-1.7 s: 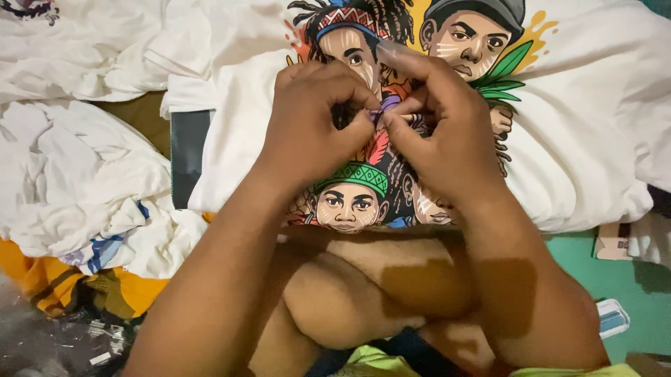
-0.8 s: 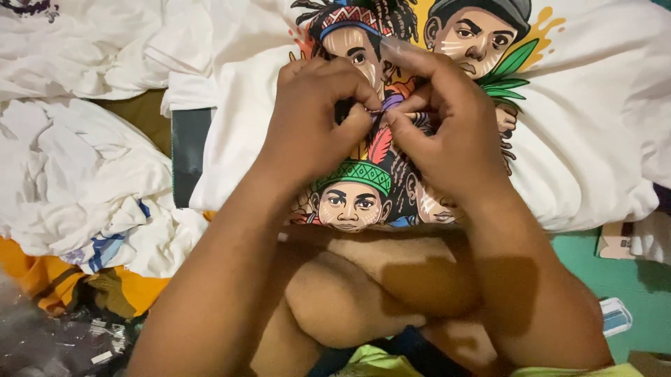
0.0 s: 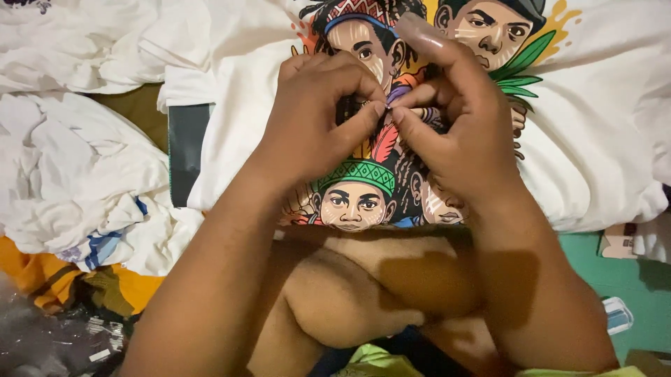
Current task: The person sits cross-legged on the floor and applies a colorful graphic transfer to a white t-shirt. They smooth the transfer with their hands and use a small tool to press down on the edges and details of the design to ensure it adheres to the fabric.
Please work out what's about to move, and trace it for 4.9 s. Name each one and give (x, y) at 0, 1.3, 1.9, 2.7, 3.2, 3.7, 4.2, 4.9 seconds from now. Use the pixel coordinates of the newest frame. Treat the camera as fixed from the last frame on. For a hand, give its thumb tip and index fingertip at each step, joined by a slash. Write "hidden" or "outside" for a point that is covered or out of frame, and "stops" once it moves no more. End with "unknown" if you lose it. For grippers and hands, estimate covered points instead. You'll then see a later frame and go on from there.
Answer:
white t-shirt with colorful Papuan graphic: (411, 105) (414, 105) (420, 98) (416, 98) (402, 101) (398, 103) stops
left hand: (381, 108)/(380, 107) (382, 118)/(381, 110) (387, 113)/(385, 106) (382, 124)/(384, 114) (382, 110)/(379, 103) (378, 114)/(376, 107) stops

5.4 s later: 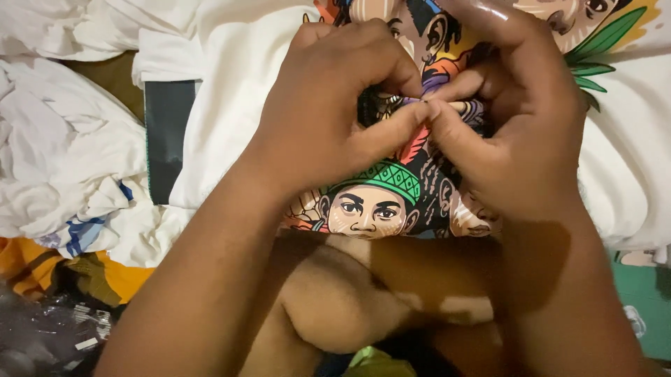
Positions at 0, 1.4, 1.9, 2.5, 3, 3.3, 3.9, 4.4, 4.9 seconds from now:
piece of clear tape: (482, 7) (485, 9) (472, 13) (489, 10) (483, 8) (492, 6) outside (538, 6) (532, 24)
left hand: (429, 111)/(407, 101) (399, 114)/(408, 107) (411, 116)/(402, 111) (402, 112)/(411, 102) (413, 85)/(404, 86) (409, 67)/(404, 78) (407, 149)/outside (402, 154)/outside (404, 163)/outside
right hand: (431, 92)/(461, 9) (431, 95)/(462, 9) (427, 100)/(452, 15) (432, 89)/(463, 9) (427, 93)/(462, 8) (438, 90)/(471, 6) (437, 125)/(485, 2) (448, 162)/(536, 22) (411, 173)/(510, 16)

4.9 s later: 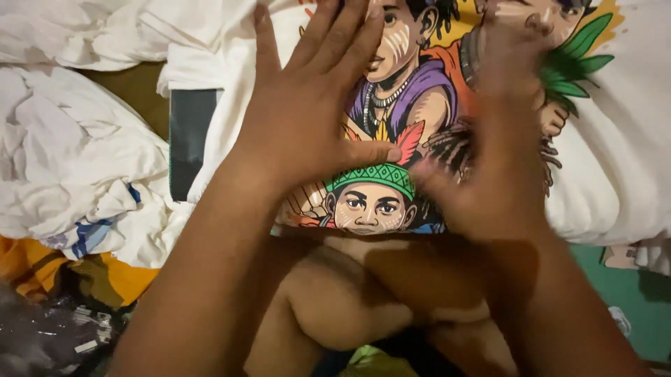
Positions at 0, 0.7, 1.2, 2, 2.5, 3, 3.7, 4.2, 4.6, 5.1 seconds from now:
piece of clear tape: (505, 42) (471, 61) (470, 66) (438, 91) (561, 137) (573, 148) (562, 150) stops
left hand: (401, 162)/(382, 11) (398, 152)/(411, 99) (407, 138)/(393, 106) (399, 169)/(415, 41) (403, 168)/(416, 49) (356, 161)/(332, 32) (437, 209)/(427, 136) (428, 211)/(410, 134) (425, 203)/(403, 142) (416, 196)/(398, 142)
right hand: (408, 166)/(488, 35) (429, 142)/(454, 60) (429, 144)/(453, 65) (385, 187)/(419, 98) (476, 195)/(546, 129) (486, 192)/(557, 139) (488, 195)/(544, 136) (487, 195)/(542, 139) stops

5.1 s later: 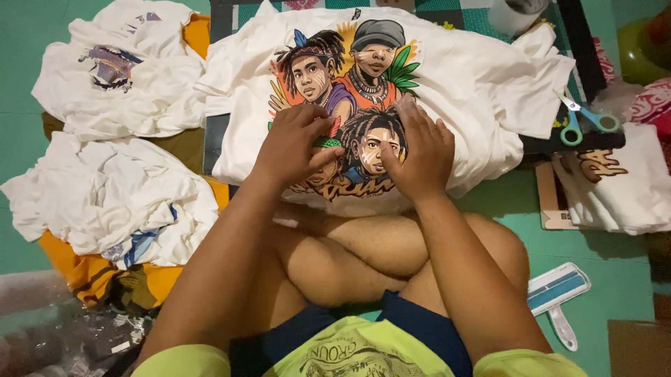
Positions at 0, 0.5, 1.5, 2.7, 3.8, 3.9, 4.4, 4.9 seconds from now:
piece of clear tape: (406, 107) (407, 107) (406, 106) (404, 106) (403, 107) (402, 107) (366, 123) (377, 128)
left hand: (342, 149)/(330, 126) (346, 151)/(329, 126) (322, 119)/(327, 114) (327, 112)/(326, 105) (320, 123)/(326, 113) (323, 123)/(323, 113) (353, 155)/(336, 99) (354, 158)/(336, 99)
right hand: (382, 143)/(395, 104) (382, 143)/(395, 104) (381, 143)/(393, 104) (379, 141)/(391, 104) (379, 141)/(391, 104) (380, 141)/(392, 103) (343, 164)/(357, 122) (352, 163)/(367, 120)

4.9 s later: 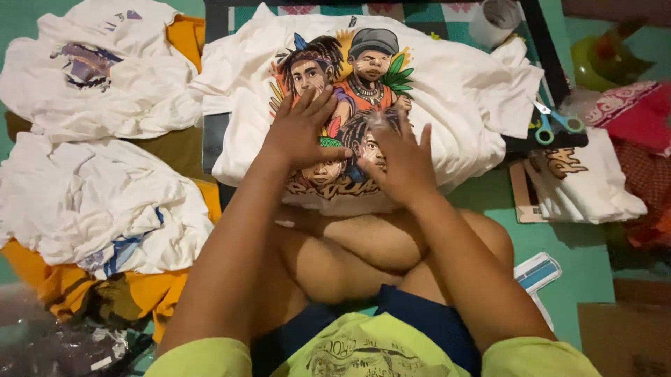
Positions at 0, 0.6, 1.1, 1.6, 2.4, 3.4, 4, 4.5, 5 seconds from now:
white t-shirt with colorful Papuan graphic: (354, 110) (354, 110) (354, 110) (352, 111) (355, 90) (351, 99) stops
piece of clear tape: (377, 127) (393, 72) (406, 67) (441, 20) outside (320, 129) (340, 112) (357, 76) (352, 84)
left hand: (355, 155)/(335, 100) (319, 131)/(308, 96) (269, 116)/(247, 93) (278, 76)/(277, 91) (278, 32)/(276, 17) (323, 155)/(293, 87) (325, 153)/(292, 87) (320, 72)/(321, 39) (325, 46)/(323, 46)
right hand: (354, 160)/(367, 120) (374, 112)/(387, 62) (392, 105)/(399, 63) (436, 58)/(432, 17) (416, 8)/outside (308, 169)/(307, 130) (326, 152)/(326, 112) (356, 107)/(354, 73) (349, 117)/(348, 86)

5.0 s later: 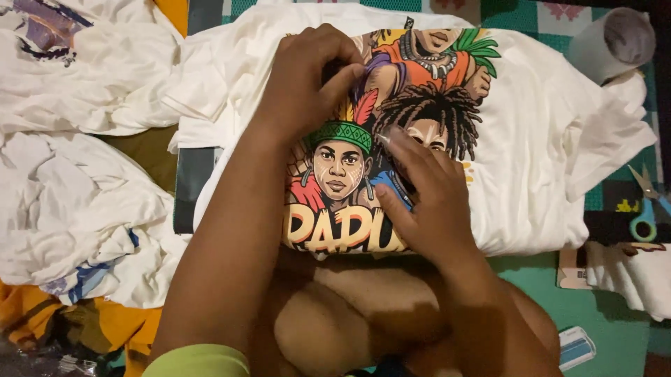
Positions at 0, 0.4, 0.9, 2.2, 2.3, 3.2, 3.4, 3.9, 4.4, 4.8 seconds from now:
piece of clear tape: (392, 138) (392, 136) hidden (388, 24) (387, 24) (393, 20) (388, 18) (387, 14) stops
left hand: (359, 72)/(356, 72) (354, 68)/(347, 78) (358, 65)/(346, 84) (358, 66)/(357, 76) (358, 66)/(357, 76) (375, 72)/(356, 78) (363, 73)/(353, 82) (377, 74)/(357, 80) (376, 74)/(357, 79) (356, 64)/(355, 77)
right hand: (380, 184)/(385, 139) (379, 183)/(385, 137) (379, 78)/(390, 60) (367, 70)/(382, 13) (369, 70)/(382, 16) (367, 69)/(383, 22) (368, 72)/(381, 19) (365, 73)/(382, 13) (366, 72)/(381, 10) (372, 70)/(383, 12)

